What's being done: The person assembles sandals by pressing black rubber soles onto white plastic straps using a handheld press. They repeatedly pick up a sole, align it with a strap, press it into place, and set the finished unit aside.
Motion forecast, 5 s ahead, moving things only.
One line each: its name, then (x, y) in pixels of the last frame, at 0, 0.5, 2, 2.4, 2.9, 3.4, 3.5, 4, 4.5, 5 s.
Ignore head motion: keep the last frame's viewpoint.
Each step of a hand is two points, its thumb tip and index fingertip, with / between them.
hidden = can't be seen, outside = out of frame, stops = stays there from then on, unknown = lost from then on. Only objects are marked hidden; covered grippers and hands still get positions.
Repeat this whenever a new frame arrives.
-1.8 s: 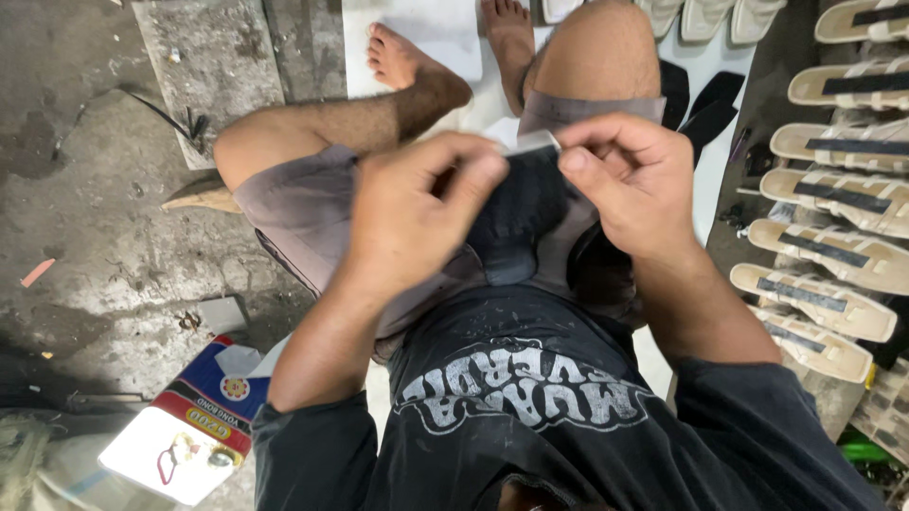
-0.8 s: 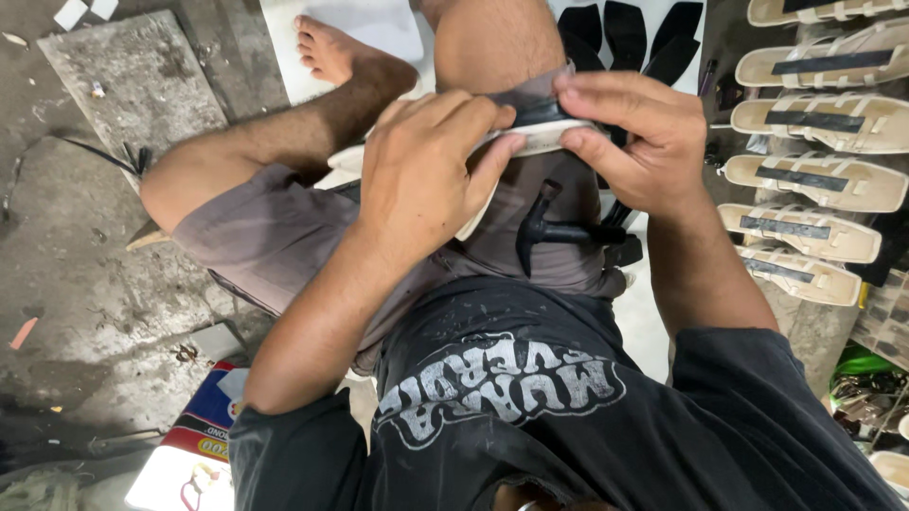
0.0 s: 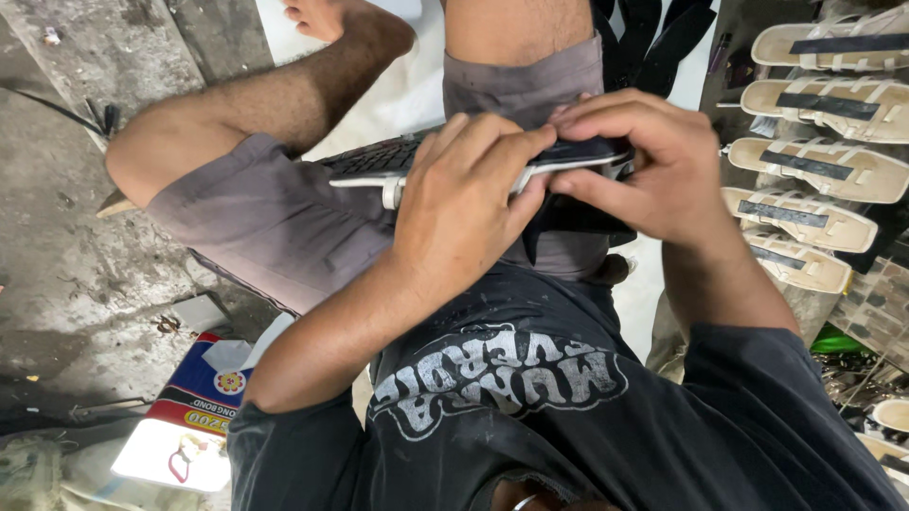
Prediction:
white strappy sandal with black sole: (483, 163) (478, 154) (416, 282) (433, 297) (419, 280) (431, 299) (471, 257) (524, 164) (529, 170) (452, 174)
black-handled hammer: (568, 224) (568, 224) (626, 273) (586, 324) (564, 297) (602, 296) (713, 204) (697, 112) (688, 131) (557, 248)
left hand: (541, 182)/(550, 131) (548, 173)/(529, 126) (425, 280)/(397, 220) (461, 297)/(422, 244) (450, 282)/(402, 229) (440, 305)/(368, 251) (421, 293)/(350, 246) (425, 222)/(420, 192) (475, 197)/(467, 156) (465, 288)/(360, 146)
right hand: (559, 176)/(569, 130) (601, 150)/(588, 111) (547, 267)/(555, 235) (479, 307)/(487, 290) (468, 279)/(474, 262) (528, 287)/(529, 259) (598, 215)/(610, 167) (631, 122)/(647, 88) (619, 137)/(633, 90) (497, 269)/(494, 213)

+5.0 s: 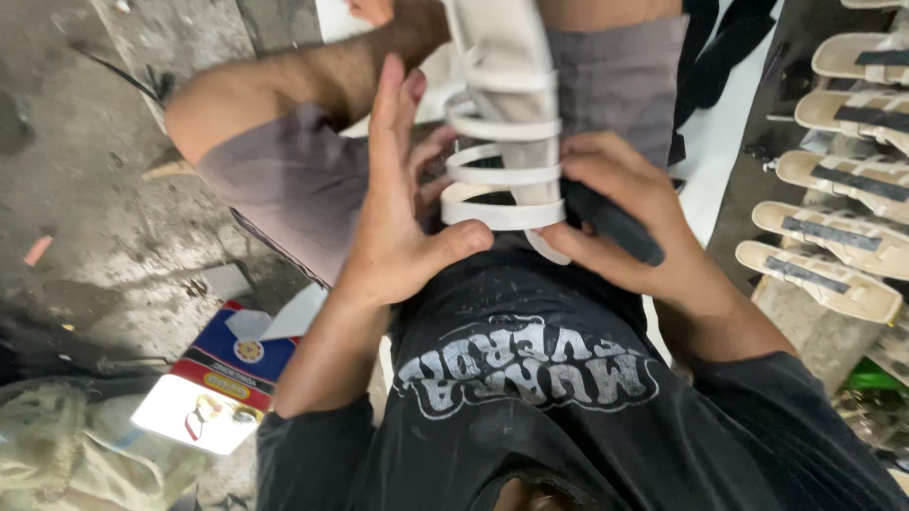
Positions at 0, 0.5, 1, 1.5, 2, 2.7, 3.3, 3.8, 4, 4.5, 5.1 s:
white strappy sandal with black sole: (504, 128) (523, 195) (529, 192) (533, 187) (527, 190) (508, 183) (510, 195) (506, 198) (511, 206) (522, 209) (511, 172)
black-handled hammer: (608, 220) (624, 278) (628, 266) (635, 270) (627, 247) (635, 239) (642, 227) (650, 221) (659, 233) (676, 218) (665, 202)
left hand: (510, 248)/(413, 83) (520, 273)/(491, 119) (532, 270)/(501, 130) (534, 272)/(509, 166) (537, 250)/(509, 172) (520, 254)/(442, 75) (530, 236)/(467, 93) (522, 249)/(473, 87) (533, 252)/(487, 94) (538, 243)/(501, 111) (529, 219)/(511, 84)
right hand: (541, 236)/(546, 174) (571, 272)/(573, 255) (569, 276)/(567, 260) (563, 284)/(563, 271) (568, 272)/(567, 259) (569, 267)/(565, 251) (571, 254)/(569, 235) (576, 249)/(573, 232) (579, 266)/(575, 248) (595, 254)/(586, 233) (586, 221)/(584, 197)

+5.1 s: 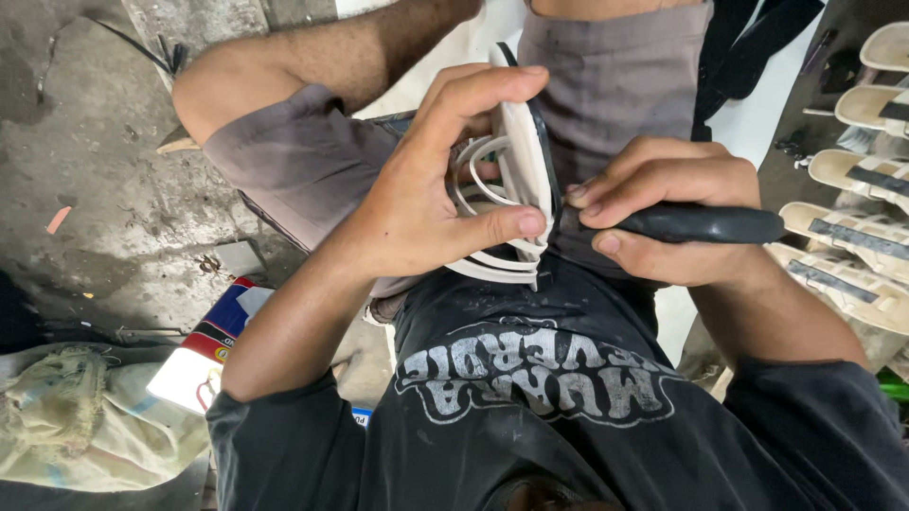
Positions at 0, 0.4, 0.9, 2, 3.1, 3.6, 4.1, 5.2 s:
white strappy sandal with black sole: (521, 185) (516, 194) (526, 209) (488, 240) (505, 221) (515, 211) (538, 214) (547, 202)
black-handled hammer: (682, 223) (684, 231) (707, 227) (631, 274) (617, 295) (644, 297) (663, 303) (669, 269)
left hand: (537, 233)/(525, 93) (542, 230)/(528, 118) (557, 204)/(554, 144) (521, 288)/(542, 243) (540, 276)/(482, 168) (530, 289)/(510, 159) (555, 306)/(552, 178) (551, 271)/(566, 184)
right hand: (598, 237)/(597, 212) (596, 244)/(590, 220) (615, 239)/(612, 209) (574, 291)/(569, 278) (556, 282)/(569, 251) (585, 308)/(584, 286) (596, 314)/(597, 294) (608, 288)/(605, 269)

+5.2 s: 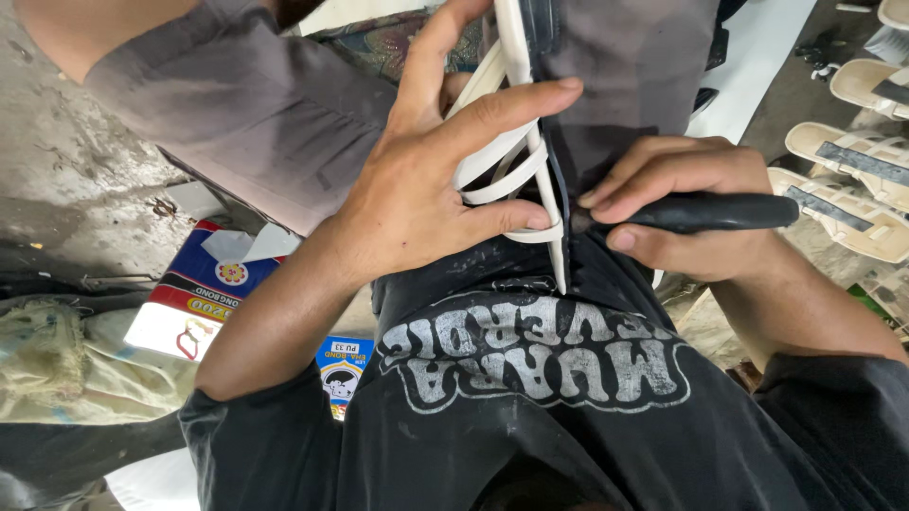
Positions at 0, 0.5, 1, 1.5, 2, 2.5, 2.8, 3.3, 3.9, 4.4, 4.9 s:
white strappy sandal with black sole: (528, 135) (529, 126) (525, 142) (526, 159) (525, 161) (524, 165) (531, 169) (513, 133) outside (469, 3) (473, 70)
black-handled hammer: (689, 213) (695, 155) (687, 173) (689, 171) (693, 153) (701, 128) (702, 126) (689, 120) (652, 145) (629, 161) (629, 161)
left hand: (537, 225)/(553, 110) (544, 228)/(559, 96) (516, 182)/outside (538, 184)/outside (543, 169)/outside (532, 150)/(526, 4) (549, 151)/(547, 6) (522, 130)/outside unknown
right hand: (609, 238)/(607, 216) (589, 192)/(583, 169) (607, 215)/(601, 192) (604, 209)/(605, 190) (606, 193)/(602, 170) (612, 169)/(609, 149) (611, 164)/(608, 144) (617, 144)/(601, 86) (619, 168)/(619, 58) (504, 170)/(501, 119) (501, 172)/(484, 147)

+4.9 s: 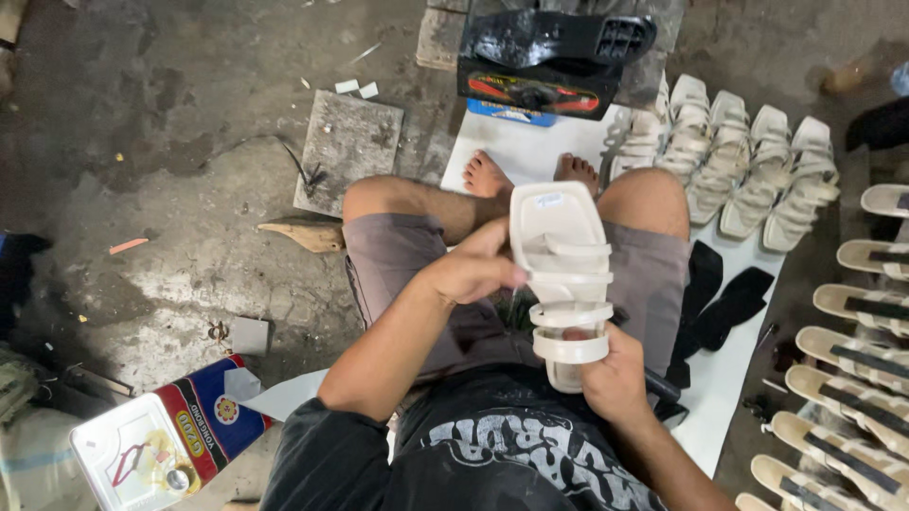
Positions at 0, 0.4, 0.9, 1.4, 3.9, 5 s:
white strappy sandal with black sole: (564, 281) (557, 278) (683, 201) (605, 170) (656, 123) (656, 123)
black rubber sole: (557, 37) hidden hidden hidden (584, 28) outside
left hand: (539, 266)/(563, 219) (566, 215)/(584, 200) (526, 116)/(515, 90) (546, 131)/(538, 109) (549, 46)/outside outside
right hand: (568, 334)/(556, 322) (568, 349)/(558, 334) (680, 208)/(673, 208) (605, 181)/(625, 176) (596, 36)/outside outside

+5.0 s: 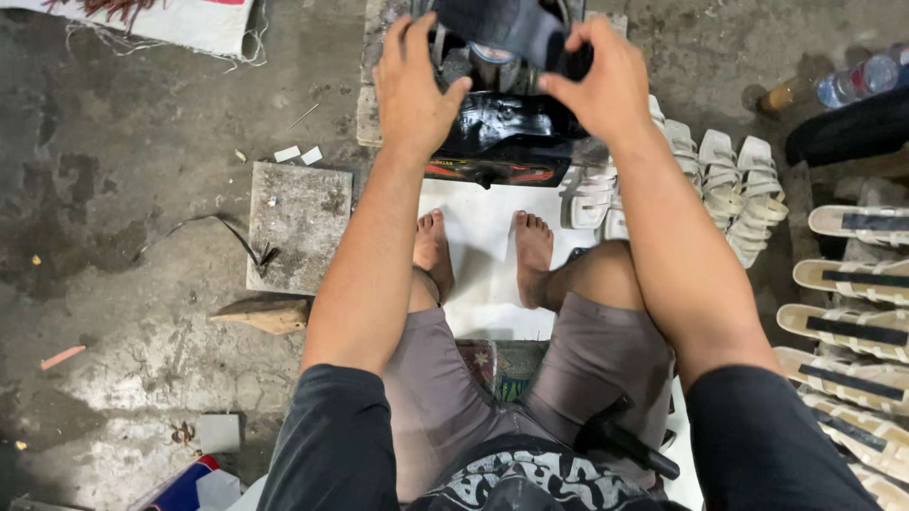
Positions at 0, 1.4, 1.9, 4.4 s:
black rubber sole: (504, 26) (501, 84) (578, 307) (592, 277)
left hand: (463, 86)/(429, 17) (448, 120)/(443, 94) (516, 287)/(512, 288) (554, 196)/(527, 153)
right hand: (539, 84)/(573, 44) (717, 207)/(760, 177) outside unknown

